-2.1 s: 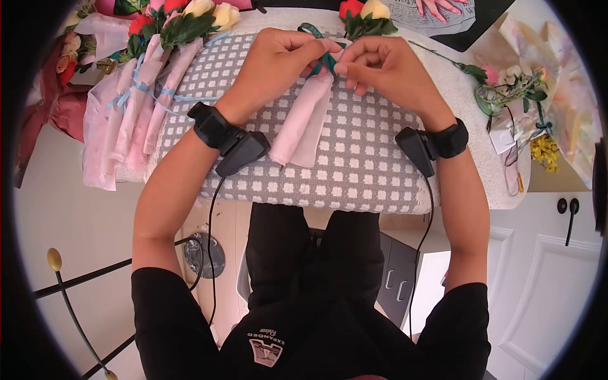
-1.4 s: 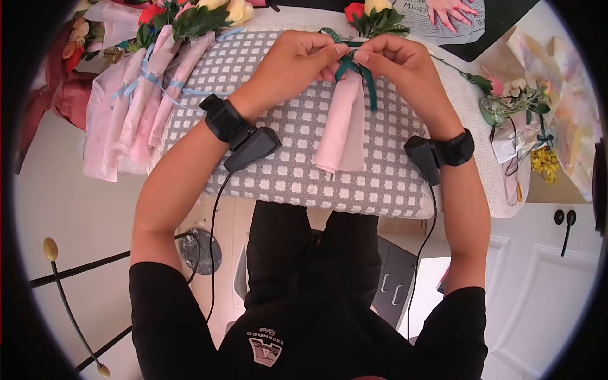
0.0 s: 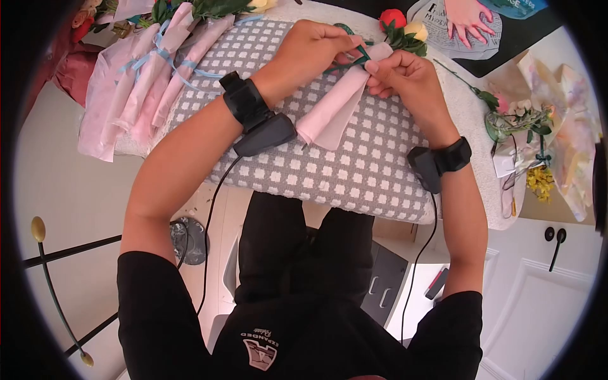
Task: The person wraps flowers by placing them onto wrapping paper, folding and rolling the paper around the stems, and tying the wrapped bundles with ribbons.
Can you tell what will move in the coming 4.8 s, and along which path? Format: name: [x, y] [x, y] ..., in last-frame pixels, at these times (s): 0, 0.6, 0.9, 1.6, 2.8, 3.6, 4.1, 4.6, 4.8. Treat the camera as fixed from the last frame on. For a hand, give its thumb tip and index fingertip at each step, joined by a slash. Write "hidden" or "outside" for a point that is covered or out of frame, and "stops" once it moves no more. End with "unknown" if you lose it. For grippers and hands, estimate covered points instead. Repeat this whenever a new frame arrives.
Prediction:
red and cream rose bunch: [403, 32] [401, 31] [400, 33] [402, 24] outside outside outside stops
pink wrapping paper: [336, 103] [324, 89] [320, 87] [324, 89] [121, 75] [137, 64] [145, 58] stops
dark green ribbon: [362, 59] [354, 56] [353, 54] [360, 59] [129, 41] [148, 39] stops
left hand: [355, 41]/[361, 47] [330, 20]/[339, 27] [330, 17]/[337, 24] [356, 50]/[351, 60] [119, 63]/[111, 59] [121, 88]/[121, 69] unknown
right hand: [371, 67]/[376, 72] [366, 84]/[377, 89] [367, 84]/[376, 90] [372, 67]/[368, 67] [393, 51]/[382, 61] [390, 53]/[379, 65] [386, 55]/[377, 63] stops

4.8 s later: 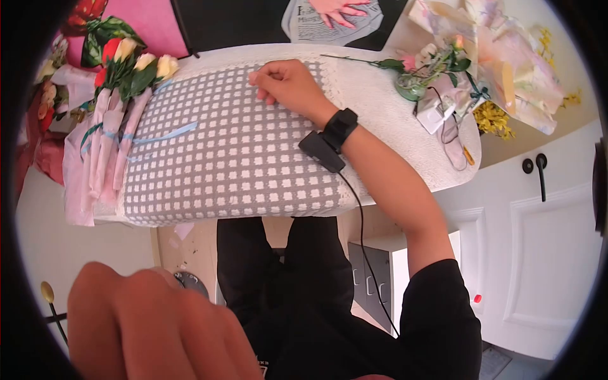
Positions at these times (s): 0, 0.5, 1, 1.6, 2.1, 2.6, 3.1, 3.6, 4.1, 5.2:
pink wrapping paper: [96, 141] [96, 141] [96, 141] [96, 141] [96, 141] [96, 141] [96, 141] [96, 141] [96, 141] [70, 106]
dark green ribbon: [94, 129] [94, 129] [94, 129] [94, 129] [94, 129] [94, 129] [94, 129] [94, 129] [94, 129] [65, 113]

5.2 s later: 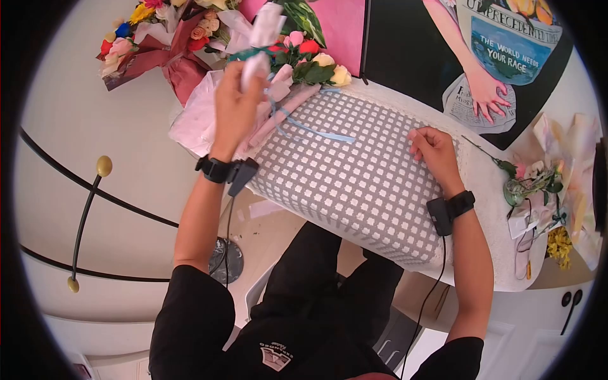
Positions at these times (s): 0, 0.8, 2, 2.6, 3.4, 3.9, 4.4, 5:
red and cream rose bunch: hidden [491, 85] hidden hidden [475, 81] [502, 105] stops
pink wrapping paper: [258, 52] [430, 111] [414, 91] [407, 92] [422, 110] [430, 122] [438, 136] [436, 136]
dark green ribbon: [253, 54] [428, 111] [420, 130] [466, 119] [507, 152] stops
left hand: [262, 75]/[260, 70] [418, 126]/[413, 116] [412, 113]/[410, 110] [408, 109]/[407, 109] [416, 111]/[418, 116] [418, 125]/[418, 111] [414, 119]/[419, 115] [414, 125]/[421, 119]
right hand: [412, 135]/[410, 142] [432, 122]/[428, 125] [419, 147]/[421, 127] [485, 121]/[482, 121] [489, 107]/[481, 103] [482, 112]/[469, 110] [489, 115]/[480, 107] [488, 116]/[481, 108]

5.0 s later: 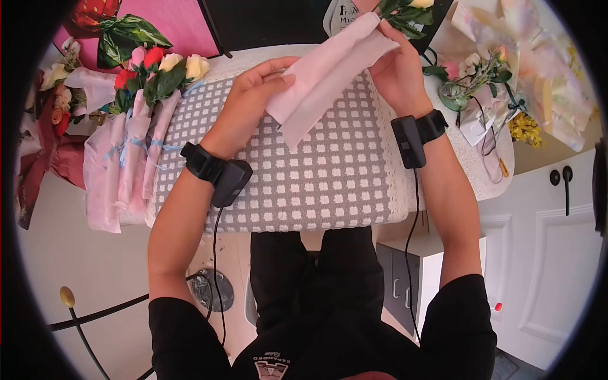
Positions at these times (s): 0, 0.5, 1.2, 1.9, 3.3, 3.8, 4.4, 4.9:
red and cream rose bunch: [407, 11] [410, 19] [408, 25] [418, 35] [444, 37] [405, 32] [385, 35] [375, 41]
pink wrapping paper: [329, 76] [334, 87] [337, 97] [344, 107] [309, 68] [332, 93] [323, 95] [306, 92]
left hand: [292, 79]/[301, 66] [312, 106]/[310, 72] [288, 74]/[307, 82] [299, 81]/[300, 70] [247, 64]/[259, 62] [291, 94]/[282, 61] [281, 85]/[278, 59] [249, 72]/[247, 46]
right hand: [388, 24]/[375, 19] [382, 27]/[371, 24] [391, 22]/[371, 18] [390, 22]/[377, 21] [434, 27]/[425, 31] [392, 28]/[382, 37] [376, 35]/[362, 42] [363, 40]/[352, 52]

